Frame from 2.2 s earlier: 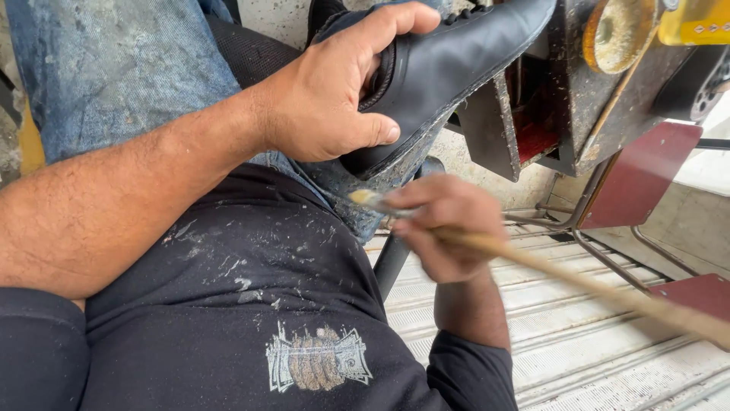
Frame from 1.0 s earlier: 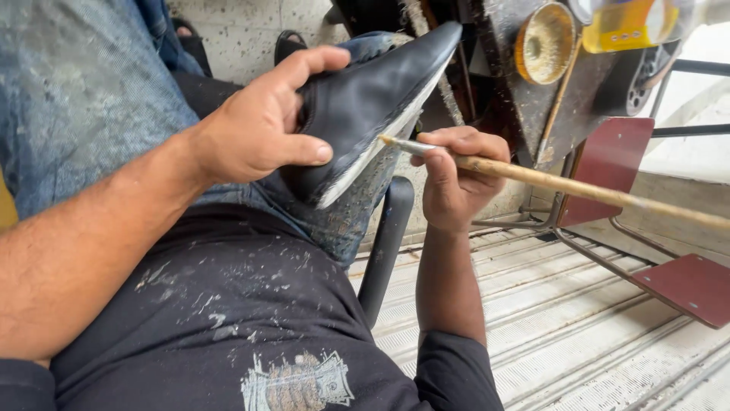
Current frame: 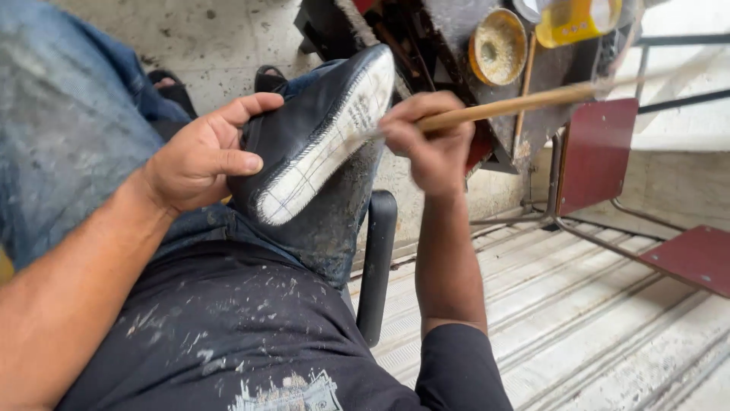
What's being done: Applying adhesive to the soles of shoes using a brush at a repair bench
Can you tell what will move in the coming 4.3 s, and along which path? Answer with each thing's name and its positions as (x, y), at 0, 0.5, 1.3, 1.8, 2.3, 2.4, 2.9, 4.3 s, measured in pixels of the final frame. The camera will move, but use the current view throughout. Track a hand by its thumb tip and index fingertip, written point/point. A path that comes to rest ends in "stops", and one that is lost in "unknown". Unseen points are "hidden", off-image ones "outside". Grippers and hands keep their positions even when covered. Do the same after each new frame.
black shoe with white underside: (314, 131) (279, 123) (241, 128) (247, 131) (248, 133) (246, 134) (252, 141) (235, 118)
long wooden-handled brush: (536, 100) (638, 66) (524, 188) (487, 186) (474, 238) (475, 226) (477, 164) (475, 194)
left hand: (256, 169)/(279, 108) (213, 213)/(237, 41) (239, 153)/(235, 102) (237, 174)/(235, 125) (243, 166)/(239, 119) (243, 168)/(237, 120) (243, 177)/(241, 133) (241, 151)/(231, 56)
right hand: (398, 124)/(415, 117) (504, 57)/(514, 58) (420, 157)/(447, 147) (355, 171)/(379, 158) (327, 214)/(346, 216) (326, 220)/(345, 219) (366, 157)/(386, 143) (330, 192)/(348, 192)

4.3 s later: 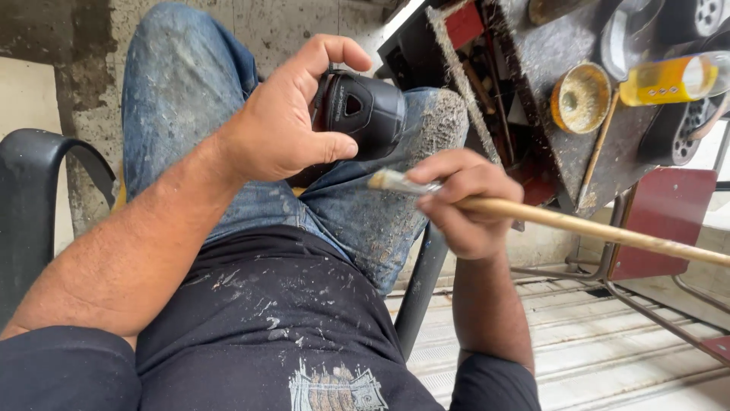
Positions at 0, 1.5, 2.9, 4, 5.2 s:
black shoe with white underside: (356, 120) (381, 145) (383, 92) (335, 113) (365, 145)
long wooden-handled brush: (565, 221) (622, 230) (603, 183) outside outside
left hand: (353, 148)/(367, 69) (409, 105)/(422, 73) (329, 183)/(302, 143) (322, 138)/(370, 90) (424, 101)/(448, 98)
right hand: (422, 197)/(439, 200) (494, 156)/(511, 162) (475, 151)/(494, 144) (587, 114)/(600, 110) (591, 100)/(606, 93)

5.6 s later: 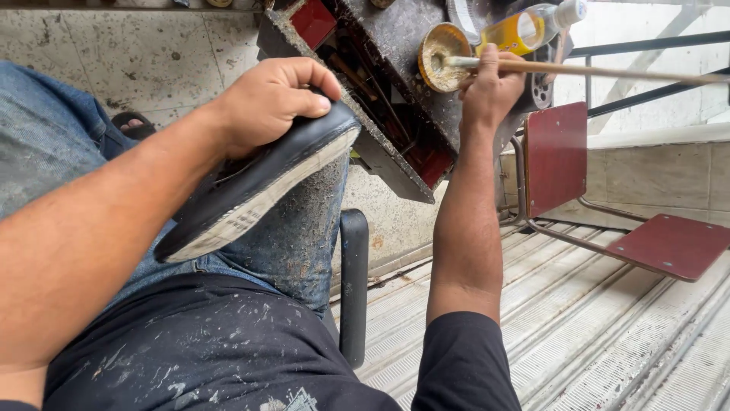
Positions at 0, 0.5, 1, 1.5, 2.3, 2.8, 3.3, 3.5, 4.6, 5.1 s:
black shoe with white underside: (262, 177) (291, 192) (293, 192) (292, 195) (295, 185) (295, 183) (283, 175) (284, 178) (283, 177) (287, 172)
long wooden-handled brush: (587, 71) (497, 202) (485, 202) (490, 184) (452, 239) (447, 227) (476, 220) (485, 203) (568, 45) (510, 37)
left hand: (326, 110)/(336, 101) (346, 113)/(346, 108) (342, 117)/(346, 110) (340, 117)/(343, 110) (343, 111)/(340, 103) (340, 110)/(337, 102) (318, 100)/(316, 90) stops
right hand: (492, 46)/(492, 58) (408, 168)/(426, 163) (384, 163)/(400, 163) (395, 148)/(410, 148) (332, 207)/(347, 208) (323, 205)/(342, 207) (349, 174)/(364, 177) (367, 153)/(383, 161) (456, 52)/(465, 48) (468, 40)/(474, 50)

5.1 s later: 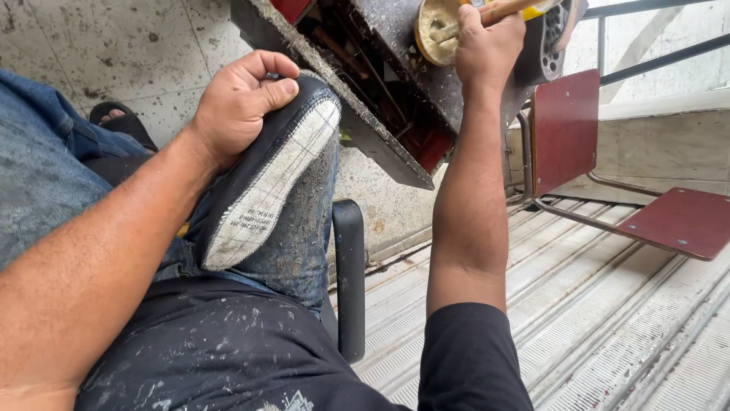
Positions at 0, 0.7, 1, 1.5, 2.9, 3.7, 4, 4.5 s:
black shoe with white underside: (268, 171) (267, 175) (268, 175) (267, 180) (264, 138) (208, 233) (208, 234) (192, 246)
long wooden-handled brush: (513, 5) (599, 14) (604, 10) outside (513, 225) (319, 297) (323, 309) (480, 266)
left hand: (296, 88)/(294, 76) (299, 87)/(297, 77) (298, 89)/(297, 79) (298, 89)/(297, 79) (246, 18)/(242, 14) (179, 136)/(171, 147) (181, 132)/(170, 147) (184, 171)/(172, 139)
right hand: (466, 11)/(473, 22) (452, 21)/(468, 20) (456, 15)/(472, 16) (464, 0)/(472, 5) (421, 200)/(431, 193) (241, 311)/(249, 297) (229, 320)/(240, 313) (334, 226)/(350, 233)

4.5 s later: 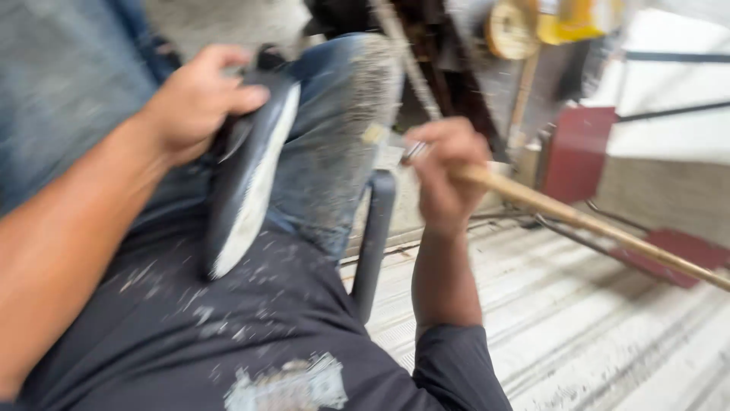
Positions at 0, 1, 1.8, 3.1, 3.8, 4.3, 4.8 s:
black shoe with white underside: (249, 171) (228, 193) (238, 200) (247, 182) (246, 174) stops
long wooden-handled brush: (553, 208) (630, 5) (651, 39) (450, 209) (402, 245) (394, 212) (386, 179)
left hand: (261, 96)/(253, 65) (226, 130)/(234, 111) (242, 147)/(248, 127) (251, 124)/(233, 110) (251, 124)/(232, 108) (245, 119)/(226, 100) (245, 119)/(225, 97)
right hand: (419, 158)/(428, 168) (550, 7)/(555, 13) (535, 14)/(546, 16) (375, 203)/(390, 193) (298, 247)/(306, 244) (298, 217)/(318, 211) (301, 204)/(321, 191)

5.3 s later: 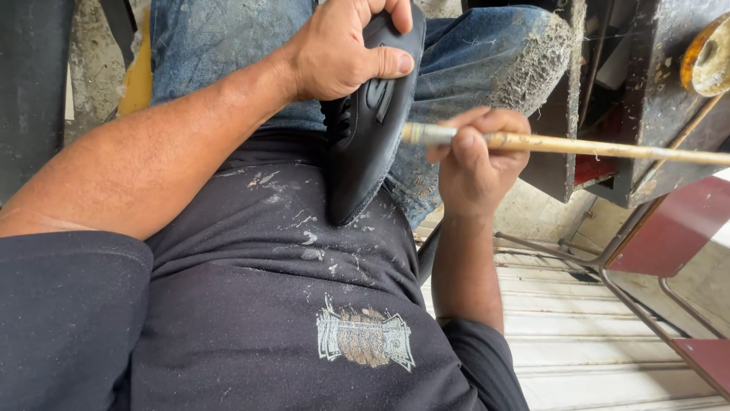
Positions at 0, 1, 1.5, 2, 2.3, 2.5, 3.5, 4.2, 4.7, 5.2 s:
black shoe with white underside: (371, 123) (368, 127) (369, 126) (367, 126) (368, 126) (367, 128) (383, 123) (444, 91) (478, 62) (489, 117)
long wooden-handled brush: (576, 146) (546, 255) (547, 250) (545, 222) (571, 155) (561, 183) (542, 312) (598, 319) (567, 288) (720, 274)
left hand: (408, 69)/(400, 37) (395, 77)/(384, 57) (393, 77)/(383, 59) (393, 75)/(384, 57) (403, 67)/(395, 43) (403, 71)/(397, 42) (396, 80)/(394, 67) (477, 65)/(474, 67) (445, 59)/(499, 27) (442, 144)/(514, 74)
right hand: (464, 138)/(479, 133) (423, 211)/(434, 218) (426, 204)/(438, 219) (432, 202)/(450, 201) (462, 131)/(476, 129) (460, 144)/(474, 146) (402, 230)/(404, 241) (493, 172)/(522, 191) (523, 122)/(529, 146) (623, 196)/(639, 188)

